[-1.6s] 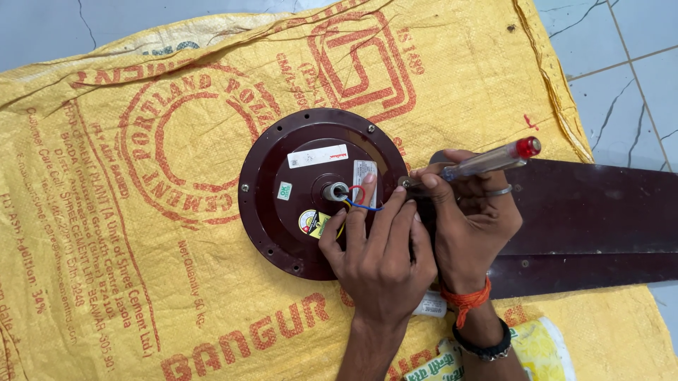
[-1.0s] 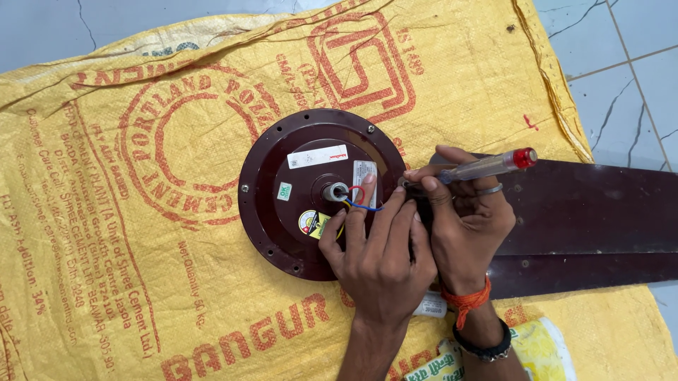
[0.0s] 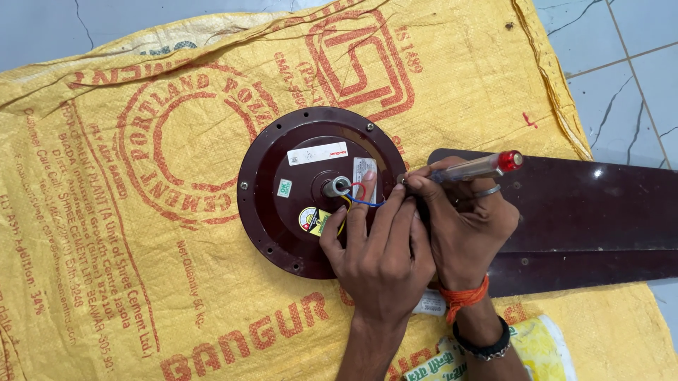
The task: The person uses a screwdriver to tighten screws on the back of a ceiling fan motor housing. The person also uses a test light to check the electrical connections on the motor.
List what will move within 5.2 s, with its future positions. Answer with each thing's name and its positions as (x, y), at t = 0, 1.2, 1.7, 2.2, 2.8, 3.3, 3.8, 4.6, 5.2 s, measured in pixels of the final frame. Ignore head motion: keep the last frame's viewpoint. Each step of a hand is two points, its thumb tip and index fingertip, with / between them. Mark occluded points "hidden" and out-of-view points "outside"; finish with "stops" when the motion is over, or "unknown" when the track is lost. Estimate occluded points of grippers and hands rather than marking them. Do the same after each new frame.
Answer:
clear tester screwdriver with red cap: (471, 169) (497, 163) (487, 171) (476, 172) (475, 173) (472, 169) (478, 175) (474, 171) (473, 164)
left hand: (410, 211)/(406, 201) (410, 211)/(409, 202) (411, 210)/(408, 203) (409, 211)/(405, 202) (407, 211)/(405, 201) (409, 212)/(405, 202) (408, 211)/(404, 202) (386, 211)/(397, 185) (385, 209)/(397, 192)
right hand: (422, 173)/(434, 164) (440, 166)/(453, 146) (429, 170)/(443, 146) (421, 171)/(428, 166) (420, 170)/(429, 170) (417, 176)/(456, 137) (419, 174)/(424, 153) (424, 182)/(426, 168) (426, 180)/(435, 163)

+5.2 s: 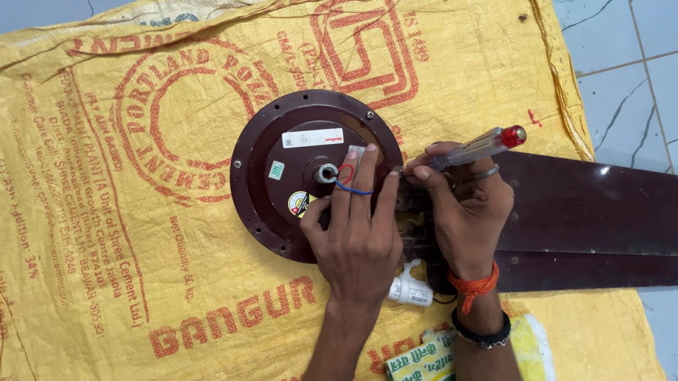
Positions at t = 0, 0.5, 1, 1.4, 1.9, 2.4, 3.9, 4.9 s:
clear tester screwdriver with red cap: (470, 152) (465, 158) (486, 145) (484, 146) (477, 150) (473, 161) (473, 165) (467, 170)
right hand: (421, 167)/(432, 149) (416, 169)/(430, 159) (429, 157)/(525, 117) (434, 162)/(555, 137) (434, 157)/(552, 120) (441, 164)/(520, 145) (437, 167)/(530, 157) (433, 166)/(515, 156)

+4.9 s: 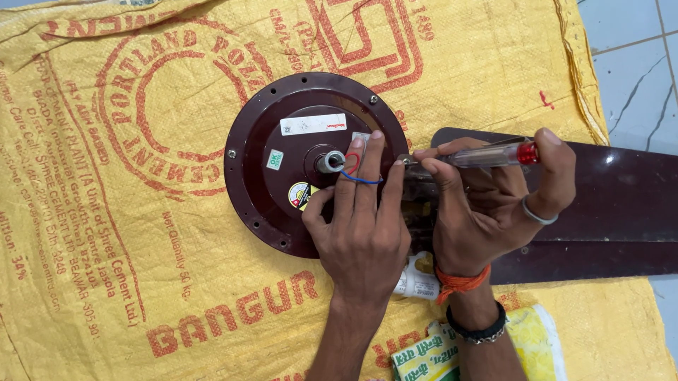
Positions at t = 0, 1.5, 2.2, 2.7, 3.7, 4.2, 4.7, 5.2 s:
clear tester screwdriver with red cap: (481, 158) (489, 151) (505, 142) (443, 162) (308, 220) (291, 211) (318, 225) (342, 212)
small metal screw: hidden hidden hidden hidden hidden hidden (370, 244) (393, 158)
left hand: (381, 185)/(396, 167) (385, 183)/(395, 169) (373, 190)/(392, 178) (399, 188)/(394, 163) (306, 234)/(289, 214) (292, 232)/(281, 207) (317, 229)/(295, 210) (342, 217)/(320, 205)
right hand: (441, 151)/(540, 143) (452, 145)/(545, 139) (474, 145)/(576, 122) (426, 168)/(481, 128) (381, 264)/(375, 239) (387, 281)/(380, 272) (393, 259)/(382, 240) (400, 164)/(397, 151)

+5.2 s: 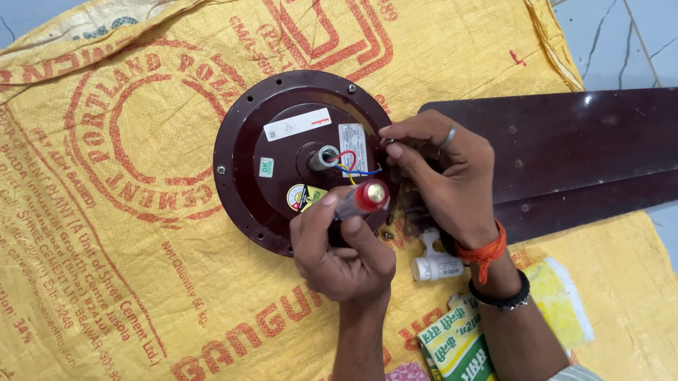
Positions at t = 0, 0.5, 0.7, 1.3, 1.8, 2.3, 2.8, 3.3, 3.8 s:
clear tester screwdriver with red cap: (352, 204) (363, 192) (361, 193) (368, 188) (374, 189) (430, 151) (458, 143) (392, 134) (393, 142)
white capacitor with wires: (438, 266) (438, 266) (438, 266) (438, 266) (438, 266) (438, 266) (446, 274) (457, 264) (437, 221)
small metal screw: (386, 143) (393, 120) (379, 121) (425, 149) (504, 204) hidden hidden hidden hidden
left hand: (353, 209)/(328, 202) (357, 205)/(336, 196) (355, 206)/(335, 196) (358, 203)/(341, 195) (362, 205)/(342, 195) (419, 187)/(424, 174) (416, 191)/(429, 163) (400, 189)/(386, 165) (394, 185)/(368, 170)
right hand: (393, 148)/(388, 136) (409, 128)/(395, 114) (390, 130)/(382, 116) (433, 145)/(436, 138) (509, 197)/(516, 196) (447, 186)/(453, 173) (499, 147)/(489, 140) (432, 63)/(425, 59) (352, 76)/(333, 71)

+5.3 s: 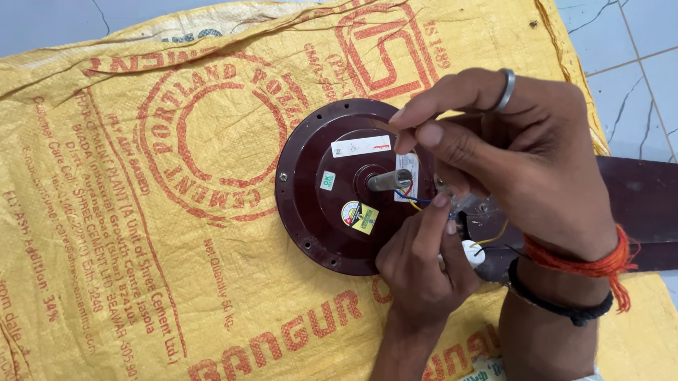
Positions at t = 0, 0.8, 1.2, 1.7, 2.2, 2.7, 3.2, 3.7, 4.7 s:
clear tester screwdriver with red cap: (449, 199) (461, 218) (472, 213) (521, 214) (509, 221) (470, 188) (427, 187) (422, 223) (395, 215)
white capacitor with wires: (470, 254) (466, 263) (465, 263) (459, 288) (455, 307) (466, 260) (439, 264) (448, 216) (334, 293)
small metal screw: hidden (482, 172) (519, 187) (590, 164) (585, 162) hidden hidden hidden (475, 176)
left hand: (447, 217)/(433, 199) (429, 230)/(428, 199) (438, 223)/(439, 199) (484, 239)/(497, 226) (494, 255)/(488, 241) (474, 220)/(475, 209) (444, 221)/(442, 210) (471, 269)/(462, 218) (429, 256)/(422, 213)
right hand: (424, 126)/(409, 119) (492, 169)/(493, 155) (523, 195)/(523, 178) (591, 173)/(595, 167) (589, 171)/(594, 161) (484, 203)/(476, 203) (444, 266)/(440, 225) (461, 205)/(470, 177) (483, 177)/(483, 165)

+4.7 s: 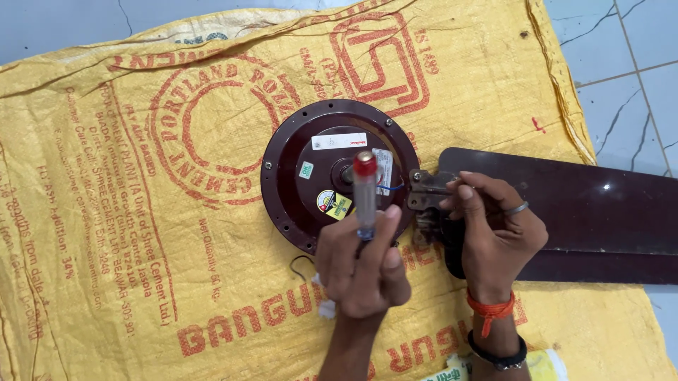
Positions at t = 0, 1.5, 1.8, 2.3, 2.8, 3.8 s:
clear tester screwdriver with red cap: (366, 206) (357, 185) (357, 187) (351, 195) stops
maroon fan blade: (576, 207) (593, 200) (590, 201) (585, 211) stops
left hand: (391, 244)/(393, 207) (390, 190)/(396, 169) (394, 190)/(396, 172) (396, 188)/(394, 170) (397, 188)/(396, 171) (395, 182)/(397, 165)
right hand: (466, 182)/(466, 171) (471, 176)/(476, 167) (470, 166)/(473, 166) (476, 166)/(478, 168) stops

